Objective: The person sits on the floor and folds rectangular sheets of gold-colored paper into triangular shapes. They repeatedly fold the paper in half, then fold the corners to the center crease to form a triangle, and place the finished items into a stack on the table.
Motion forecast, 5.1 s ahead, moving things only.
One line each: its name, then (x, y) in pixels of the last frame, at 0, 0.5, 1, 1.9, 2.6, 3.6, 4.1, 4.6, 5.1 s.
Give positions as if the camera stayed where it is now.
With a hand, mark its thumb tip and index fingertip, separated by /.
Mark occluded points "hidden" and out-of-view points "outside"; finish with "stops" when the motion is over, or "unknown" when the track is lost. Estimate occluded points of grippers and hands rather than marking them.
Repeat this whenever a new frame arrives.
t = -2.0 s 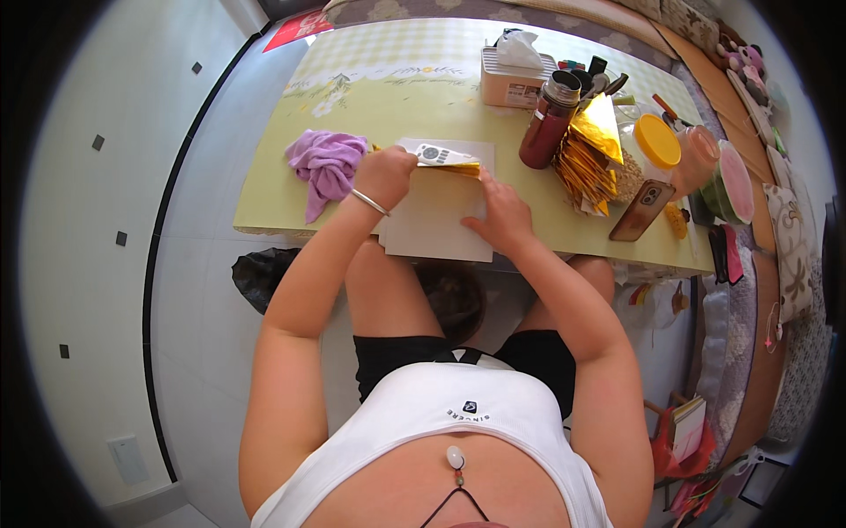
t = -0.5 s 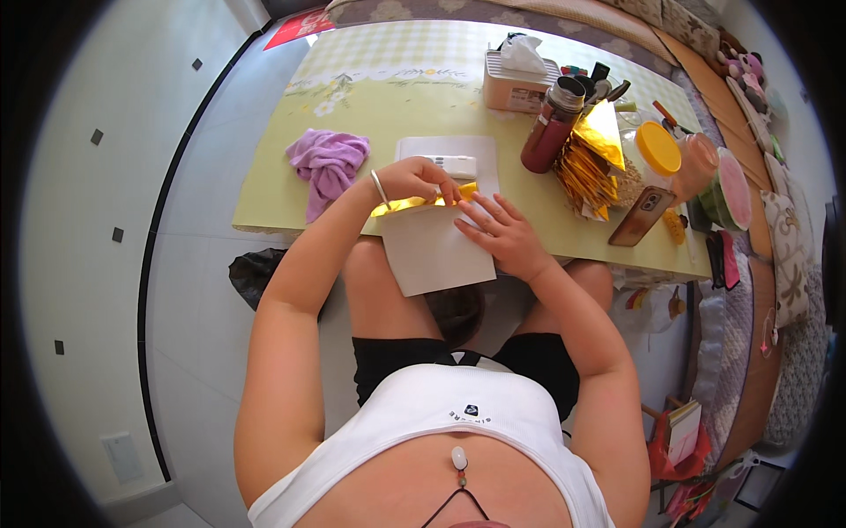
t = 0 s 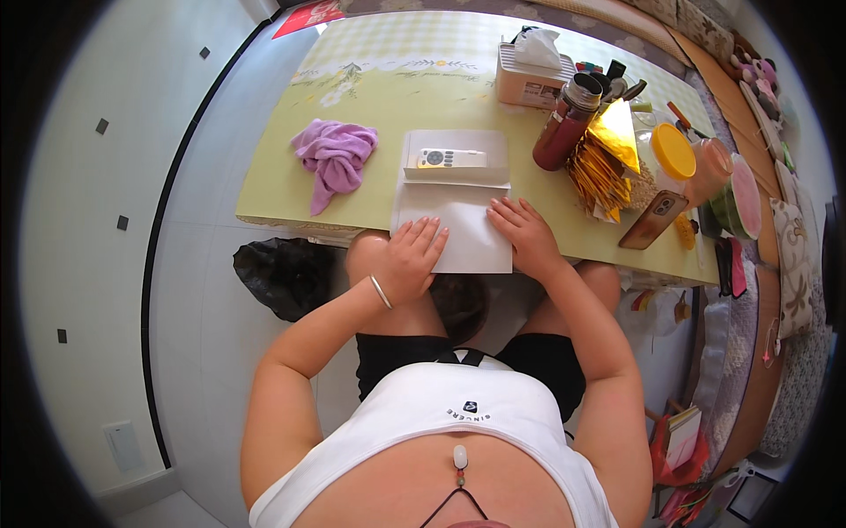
gold foil paper sheet: (456, 227) (463, 216) (464, 219) (473, 212) (473, 211) (453, 207) (436, 203) (437, 199) (437, 196)
left hand: (433, 271)/(443, 233) (424, 247)/(421, 242) (438, 223)/(431, 220) (480, 258)/(475, 213) (477, 262)/(481, 213) (435, 230)/(438, 214) (459, 238)/(457, 228) (452, 217)/(444, 220) (446, 210)/(438, 217)
right hand: (506, 238)/(487, 216) (496, 252)/(495, 245) (504, 218)/(511, 217) (514, 206)/(522, 213) (516, 208)/(525, 205) (479, 247)/(476, 223) (477, 237)/(478, 224) (475, 212)/(477, 203) (453, 253)/(455, 205)

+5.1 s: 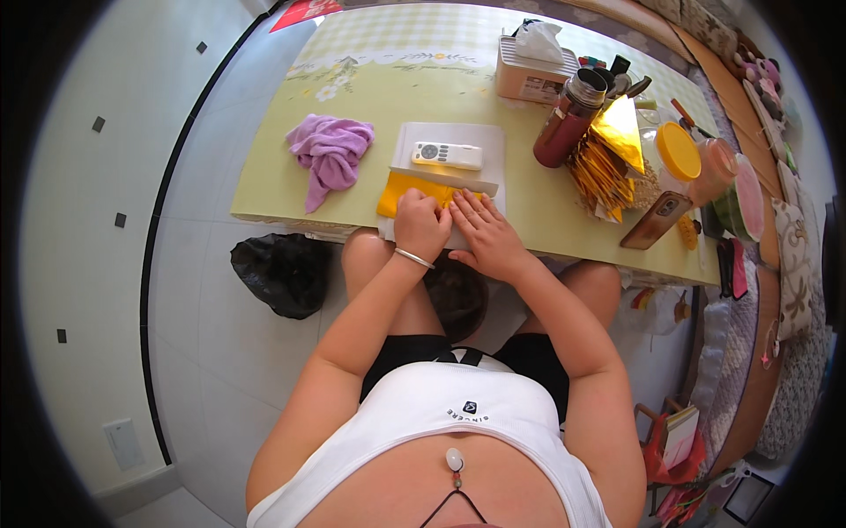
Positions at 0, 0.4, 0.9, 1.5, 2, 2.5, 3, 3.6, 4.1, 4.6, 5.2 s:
gold foil paper sheet: (435, 193) (435, 194) (434, 201) (440, 206) (444, 199) (444, 199) (447, 197) (446, 202) (449, 207) (452, 210) (449, 199)
left hand: (445, 207)/(436, 215) (446, 208)/(437, 216) (414, 230)/(413, 216) (410, 240)/(410, 229) (412, 204)/(410, 185) (421, 197)/(418, 172) (424, 194)/(421, 170) (418, 225)/(423, 218) (434, 189)/(428, 177) (418, 227)/(419, 200) (416, 209)/(418, 195)
right hand: (451, 251)/(453, 202) (450, 252)/(453, 201) (456, 263)/(439, 227) (442, 240)/(450, 228) (444, 221)/(454, 219) (445, 221)/(453, 215) (446, 220)/(442, 198) (444, 221)/(442, 192) (468, 181)/(459, 167) (482, 220)/(478, 186) (484, 190)/(482, 179)

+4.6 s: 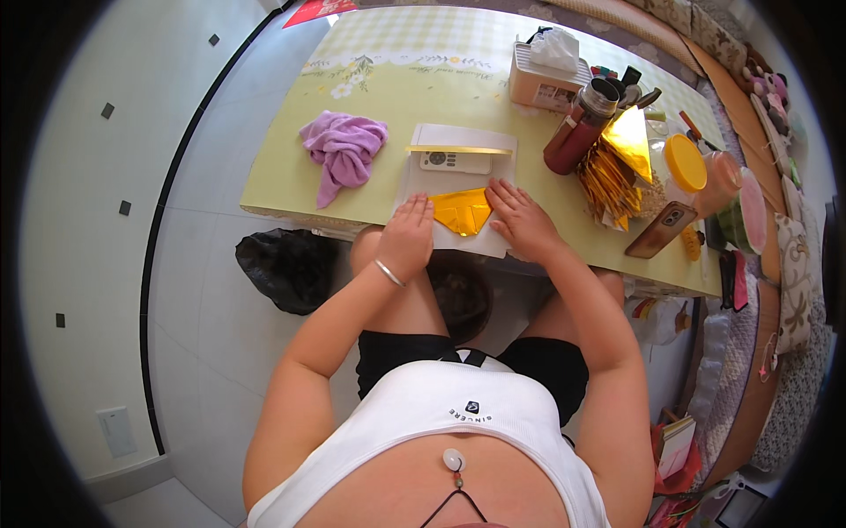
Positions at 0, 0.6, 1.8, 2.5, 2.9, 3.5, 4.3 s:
gold foil paper sheet: (461, 211) (460, 200) (475, 201) (495, 226) (524, 238) (642, 149) (630, 134)
left hand: (428, 227)/(430, 200) (426, 208)/(429, 195) (428, 202)/(430, 192) (484, 223)/(483, 220) (470, 217)/(474, 213) (604, 171)/(602, 170) (626, 153)/(621, 166)
right hand: (491, 223)/(488, 189) (494, 193)/(492, 182) (518, 210)/(515, 211) (494, 233)/(500, 220) (552, 203)/(544, 193) (585, 243)/(575, 239) (578, 241)/(570, 241)

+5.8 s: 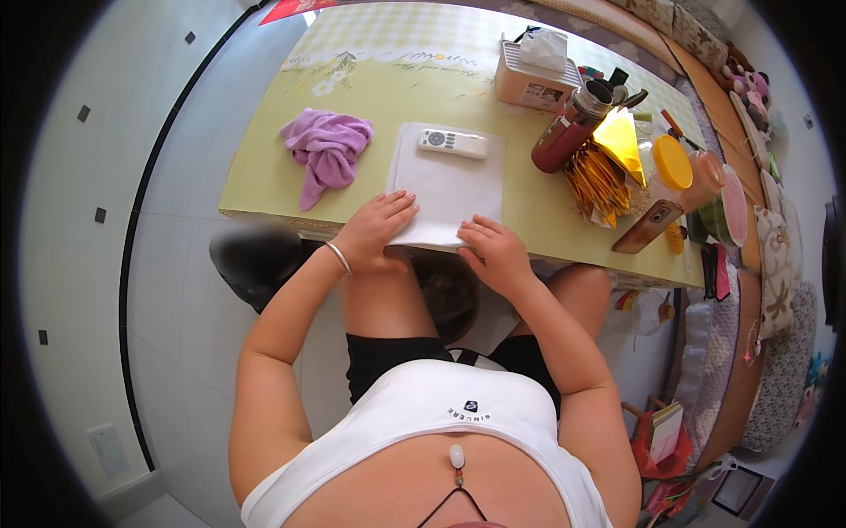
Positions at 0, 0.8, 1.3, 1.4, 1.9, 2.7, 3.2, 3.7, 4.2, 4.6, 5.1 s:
gold foil paper sheet: (446, 191) (447, 191) (450, 192) (450, 191) (444, 196) (438, 206) (442, 216) (441, 218) (438, 218) (449, 216) (447, 199)
left hand: (402, 262)/(416, 206) (399, 192)/(391, 197) (411, 187)/(425, 172) (420, 201)/(436, 193) (403, 240)/(403, 194) (393, 191)/(394, 188) (398, 211)/(387, 212) (397, 210)/(385, 210) (400, 224)/(409, 203) (430, 218)/(423, 211) (436, 157)/(434, 160)
right hand: (464, 254)/(462, 231) (495, 204)/(507, 215) (492, 206)/(504, 202) (492, 200)/(503, 186) (478, 240)/(488, 204) (490, 188)/(488, 193) (485, 205)/(488, 214) (482, 207)/(495, 191) (457, 243)/(461, 208) (476, 220)/(477, 217) (480, 183)/(506, 142)

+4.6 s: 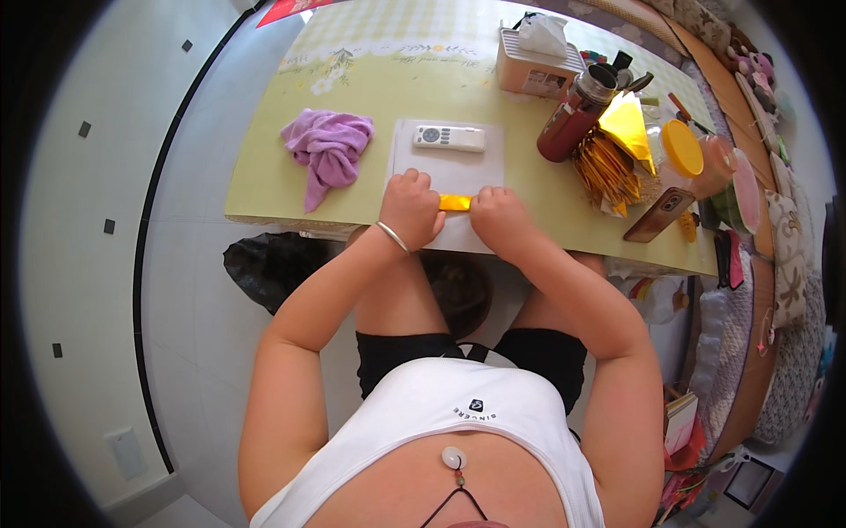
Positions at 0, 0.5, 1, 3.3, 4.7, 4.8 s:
gold foil paper sheet: (453, 211) (450, 193) (440, 206) (453, 202) stops
left hand: (437, 213)/(429, 206) (439, 151)/(438, 154) (404, 168)/(417, 174) (444, 215)/(434, 183) (422, 259)/(418, 197) (415, 245)/(408, 189)
right hand: (484, 213)/(485, 209) (485, 176)/(511, 132) (487, 218)/(481, 205) (481, 193)/(491, 197) (482, 239)/(485, 203) (489, 231)/(487, 205)

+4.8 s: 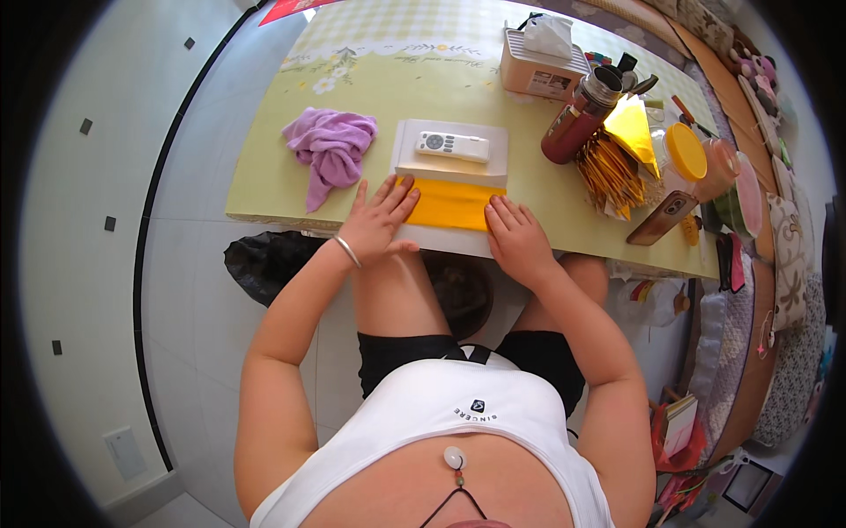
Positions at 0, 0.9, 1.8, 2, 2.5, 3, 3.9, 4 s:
gold foil paper sheet: (451, 203) (442, 186) (442, 178) (441, 178) (439, 192) (445, 214) (453, 206) (454, 205)
left hand: (419, 246)/(412, 190) (452, 229)/(451, 212) (452, 197)/(445, 204) (451, 196)/(443, 202) (424, 221)/(421, 204) (414, 251)/(418, 224) (426, 195)/(415, 195) (427, 194)/(417, 194)
right hand: (492, 233)/(491, 206) (482, 240)/(470, 222) (450, 245)/(459, 195) (446, 244)/(462, 193) (453, 253)/(443, 214) (456, 238)/(460, 225) (449, 225)/(456, 218) (451, 222)/(456, 212)

